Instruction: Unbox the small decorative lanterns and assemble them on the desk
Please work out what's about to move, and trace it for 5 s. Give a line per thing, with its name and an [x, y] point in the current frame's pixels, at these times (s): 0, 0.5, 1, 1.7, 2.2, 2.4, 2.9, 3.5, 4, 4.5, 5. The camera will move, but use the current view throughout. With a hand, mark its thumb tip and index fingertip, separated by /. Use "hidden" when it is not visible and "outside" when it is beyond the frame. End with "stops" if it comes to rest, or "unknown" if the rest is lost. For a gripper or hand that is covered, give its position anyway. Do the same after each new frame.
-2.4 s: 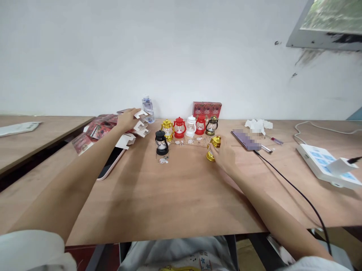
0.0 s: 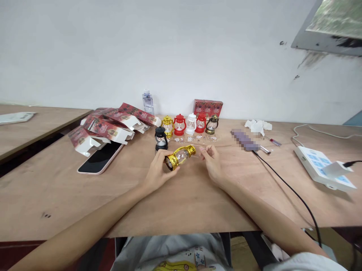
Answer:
small gold lantern: [180, 157] [186, 167] [183, 164] [165, 163] [170, 161] [170, 160] [169, 164] [167, 159] [168, 165] stops
small white battery cover: hidden hidden hidden [164, 165] [176, 166] [176, 163] [176, 165] [173, 159] [176, 165] stops
left hand: [177, 167]/[174, 156] [180, 175]/[178, 162] [178, 173]/[174, 163] [173, 166]/[165, 154] [177, 166]/[179, 157] [175, 164]/[177, 153] [172, 168]/[177, 158] [169, 165]/[172, 153] [172, 169]/[177, 157] stops
right hand: [200, 148]/[205, 154] [194, 167]/[192, 168] unknown

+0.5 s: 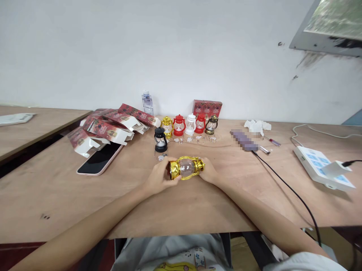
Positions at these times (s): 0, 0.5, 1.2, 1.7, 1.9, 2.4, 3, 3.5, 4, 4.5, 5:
small gold lantern: [186, 167] [183, 165] [165, 163] [170, 161] [170, 161] [169, 165] [167, 159] [168, 165] stops
small white battery cover: hidden hidden [164, 165] [175, 166] [176, 163] [176, 165] [173, 159] [176, 165] [175, 168] [177, 166] [184, 153]
left hand: [179, 176]/[178, 162] [177, 173]/[174, 163] [173, 166]/[165, 154] [177, 167]/[178, 157] [174, 165]/[176, 153] [172, 168]/[177, 158] [169, 165]/[172, 153] [172, 170]/[177, 158] stops

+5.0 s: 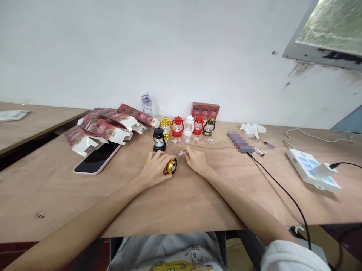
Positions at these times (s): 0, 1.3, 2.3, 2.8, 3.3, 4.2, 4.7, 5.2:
right hand: [185, 153]/[184, 152] [175, 171]/[176, 171] [175, 171]/[175, 171] [177, 170]/[175, 172] [178, 170]/[174, 170] [176, 171]/[177, 171] stops

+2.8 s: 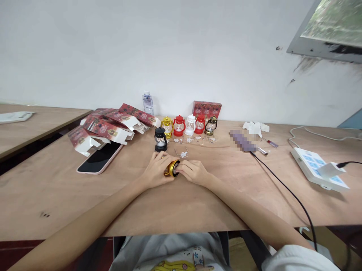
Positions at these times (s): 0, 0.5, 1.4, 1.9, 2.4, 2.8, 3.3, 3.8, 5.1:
right hand: [179, 170]/[177, 171] [179, 169]/[176, 170] [178, 170]/[179, 171] [178, 172]/[177, 171] [177, 173]/[177, 172] [178, 171]/[179, 171] [178, 170]/[179, 170] [179, 171]/[177, 169] [184, 153]/[185, 153]

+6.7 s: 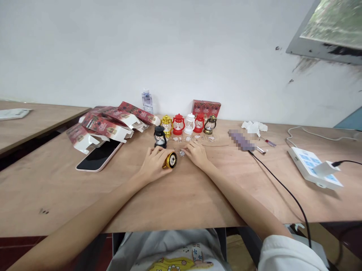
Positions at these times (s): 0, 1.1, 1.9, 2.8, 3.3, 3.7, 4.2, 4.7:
small gold lantern: [169, 160] [169, 161] [172, 150] [179, 139] stops
red printed lantern box: [197, 108] [197, 108] [197, 108] [197, 108] [197, 108] [194, 108] [194, 109] [198, 74]
left hand: [170, 165]/[173, 153] [170, 166]/[174, 154] [173, 167]/[188, 164] [181, 164]/[181, 151] [182, 166]/[183, 160] [181, 165]/[184, 161] [179, 164]/[183, 161] [174, 157]/[172, 142]
right hand: [183, 149]/[184, 150] [179, 158]/[174, 153] [180, 156]/[173, 158] [188, 146]/[190, 132] [199, 105]/[199, 96] [196, 111]/[195, 107] [195, 113]/[197, 104] [208, 79]/[215, 66]

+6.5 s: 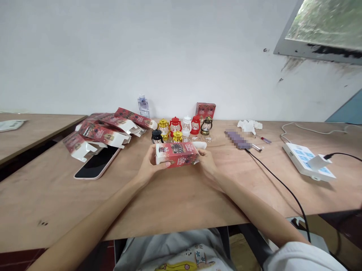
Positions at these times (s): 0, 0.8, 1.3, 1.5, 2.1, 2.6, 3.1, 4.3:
red printed lantern box: [178, 154] [171, 162] [176, 163] [161, 156] [150, 156] [154, 160] [151, 157] [158, 166]
left hand: [171, 162]/[163, 147] [173, 176]/[159, 155] [172, 181]/[173, 180] [169, 169]/[172, 170] [169, 166]/[173, 161] [168, 167]/[172, 156] [167, 167]/[172, 158] [167, 167]/[168, 169]
right hand: [191, 154]/[190, 153] [224, 133]/[224, 137] [222, 136]/[222, 137] [213, 143]/[217, 139] [172, 175]/[178, 162] [178, 176]/[184, 167] [177, 173]/[173, 169] [186, 159]/[181, 155]

